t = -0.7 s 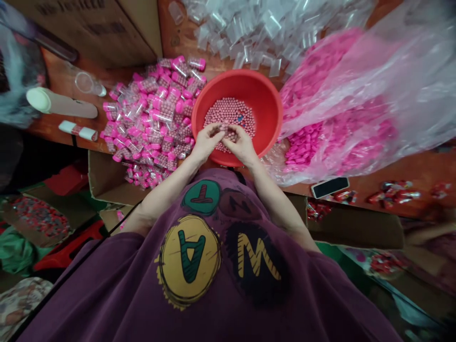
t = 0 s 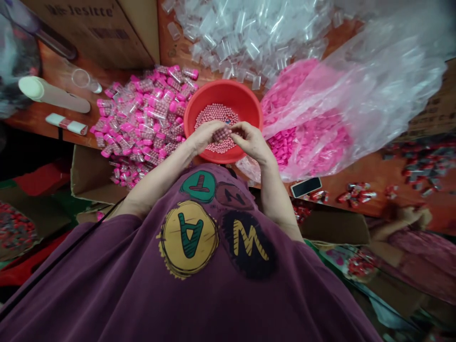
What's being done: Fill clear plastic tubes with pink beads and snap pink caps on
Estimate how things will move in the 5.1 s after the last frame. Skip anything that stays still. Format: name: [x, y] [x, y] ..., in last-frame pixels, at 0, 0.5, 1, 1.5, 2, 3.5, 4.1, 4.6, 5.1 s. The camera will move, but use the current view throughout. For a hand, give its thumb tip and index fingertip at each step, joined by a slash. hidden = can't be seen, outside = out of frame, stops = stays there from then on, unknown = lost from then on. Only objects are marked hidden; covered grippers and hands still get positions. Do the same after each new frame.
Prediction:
clear plastic tube of pink beads: [222, 133] [214, 137] [222, 143] [239, 142] [243, 137] [233, 133] [228, 127] [231, 132] [230, 134]
pink plastic cap: hidden hidden hidden [268, 149] [250, 134] [240, 129] [235, 121] [237, 128] [236, 130]
left hand: [226, 125]/[227, 131] [225, 123]/[221, 134] [232, 132]/[228, 137] [251, 141]/[245, 138] [254, 139]/[250, 137] [243, 132]/[244, 129] [241, 125]/[239, 125] [242, 130]/[243, 129] [245, 128]/[243, 132]
right hand: [228, 135]/[225, 129] [227, 142]/[227, 139] [259, 147]/[261, 142] [264, 152]/[264, 147] [254, 146]/[251, 136] [245, 138]/[239, 123] [245, 131]/[246, 118] [230, 141]/[236, 124] [227, 145]/[234, 128]

